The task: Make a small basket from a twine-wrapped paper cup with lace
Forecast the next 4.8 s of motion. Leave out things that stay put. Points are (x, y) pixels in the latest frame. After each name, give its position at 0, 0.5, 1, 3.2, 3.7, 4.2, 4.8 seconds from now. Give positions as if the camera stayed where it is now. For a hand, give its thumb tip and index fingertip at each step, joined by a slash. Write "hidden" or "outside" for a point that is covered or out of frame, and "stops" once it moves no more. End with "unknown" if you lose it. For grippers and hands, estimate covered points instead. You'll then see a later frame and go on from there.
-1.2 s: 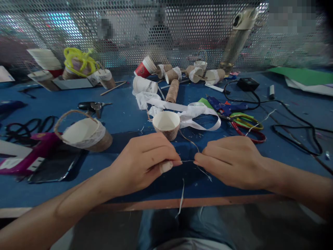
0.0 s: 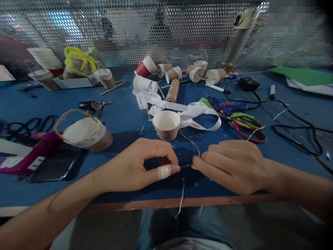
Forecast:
thin metal wire: (187, 166) (187, 169) (185, 155) (183, 157) (184, 156) (184, 156) (183, 151)
left hand: (178, 169)/(174, 173) (181, 172)/(177, 177) (170, 156)/(170, 162) (172, 156)/(170, 159) (173, 155)/(171, 157) (173, 157)/(171, 159) (171, 153)/(170, 154)
right hand: (203, 167)/(198, 165) (203, 172)/(196, 167) (197, 156)/(197, 155) (195, 158)/(192, 160) (196, 157)/(192, 160) (193, 157)/(193, 162) (197, 153)/(191, 154)

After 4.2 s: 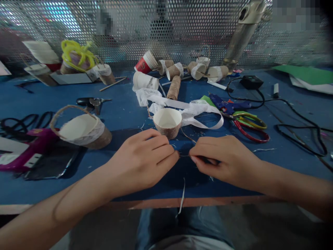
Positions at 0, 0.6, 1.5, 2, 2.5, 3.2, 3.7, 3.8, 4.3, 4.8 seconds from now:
thin metal wire: (186, 156) (185, 150) (186, 153) (186, 153) (190, 153) (189, 154) (189, 150) (188, 148) (186, 145) (186, 151)
left hand: (174, 156)/(171, 158) (172, 151)/(171, 153) (176, 155)/(175, 153) (176, 155)/(174, 155) (176, 154)/(173, 154) (175, 156)/(175, 155) (170, 150)/(170, 151) (169, 148)/(170, 149) (165, 141)/(169, 141) (174, 152)/(175, 152)
right hand: (195, 157)/(195, 162) (199, 152)/(193, 153) (195, 154)/(193, 156) (192, 155)/(191, 154) (198, 148)/(195, 151) (197, 149)/(198, 153) (202, 147)/(196, 149) (202, 149)/(197, 151) (204, 148)/(196, 150) (196, 155)/(191, 157)

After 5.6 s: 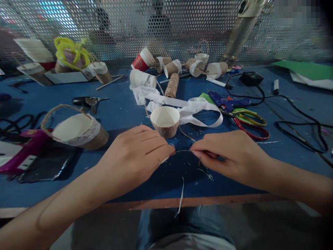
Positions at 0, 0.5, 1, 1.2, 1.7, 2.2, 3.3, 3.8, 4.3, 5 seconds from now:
thin metal wire: (185, 151) (184, 152) (184, 154) (184, 155) (183, 152) (184, 151) (183, 150) (185, 152) (186, 155) (192, 160)
left hand: (169, 153)/(173, 154) (170, 152)/(173, 154) (171, 154)/(174, 158) (171, 156)/(175, 160) (170, 153)/(173, 157) (170, 153)/(173, 156) (171, 152)/(172, 154) (172, 153)/(175, 154) (173, 173)/(179, 158) (173, 167)/(176, 161)
right hand: (197, 152)/(195, 156) (197, 153)/(191, 154) (198, 155)/(194, 159) (197, 155)/(195, 161) (198, 153)/(192, 155) (196, 153)/(195, 154) (196, 153)/(191, 153) (196, 154)/(193, 157) (197, 159)/(194, 166) (198, 148)/(190, 151)

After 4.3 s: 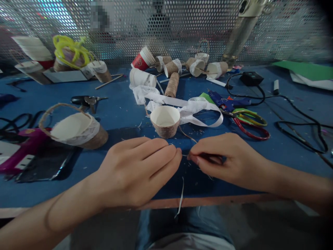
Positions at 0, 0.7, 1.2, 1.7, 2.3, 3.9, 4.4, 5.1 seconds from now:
thin metal wire: (186, 156) (192, 160) (204, 181) (201, 180) (202, 179) hidden hidden (186, 144)
left hand: (173, 174)/(179, 158) (173, 167)/(176, 161) (172, 178)/(176, 178) (171, 179)/(169, 180) (173, 184)/(173, 181) (169, 152)/(173, 150) (165, 151)/(176, 149) (167, 146)/(172, 145)
right hand: (197, 159)/(194, 166) (198, 148)/(190, 151) (115, 135)/(94, 129) (87, 146)/(93, 144) (91, 163)/(98, 150) (142, 153)/(128, 150) (166, 172)/(160, 162) (195, 149)/(210, 147)

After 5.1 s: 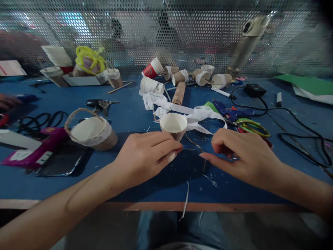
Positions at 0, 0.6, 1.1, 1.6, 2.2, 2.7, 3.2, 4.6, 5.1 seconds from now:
thin metal wire: (194, 149) (193, 149) (191, 152) (192, 154) (192, 159) (193, 158) (193, 156) (199, 158) (196, 158)
left hand: (176, 150)/(181, 149) (178, 150)/(181, 149) (177, 153)/(182, 154) (177, 156)/(186, 154) (177, 157)/(186, 158) (183, 159)/(188, 157) stops
right hand: (202, 154)/(216, 153) (205, 153)/(206, 157) (203, 155)/(195, 152) (211, 155)/(198, 156) (210, 160)/(198, 160) (205, 162)/(200, 158) (202, 162)/(198, 156) (204, 176)/(200, 174) (209, 159)/(204, 154)

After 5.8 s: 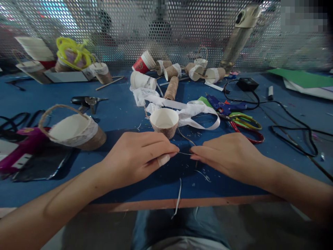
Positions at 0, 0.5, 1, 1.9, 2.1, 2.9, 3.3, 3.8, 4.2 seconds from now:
left hand: (170, 153)/(177, 153) (167, 157)/(175, 158) (171, 154)/(178, 154) (173, 156)/(184, 149) (174, 156)/(183, 150) (169, 154)/(180, 150) stops
right hand: (194, 160)/(196, 154) (193, 161)/(195, 158) (198, 151)/(202, 149) (195, 156)/(196, 148) (194, 158)/(192, 145) (202, 153)/(187, 145) (198, 151)/(190, 149) (197, 150)/(195, 151) (199, 149)/(198, 153)

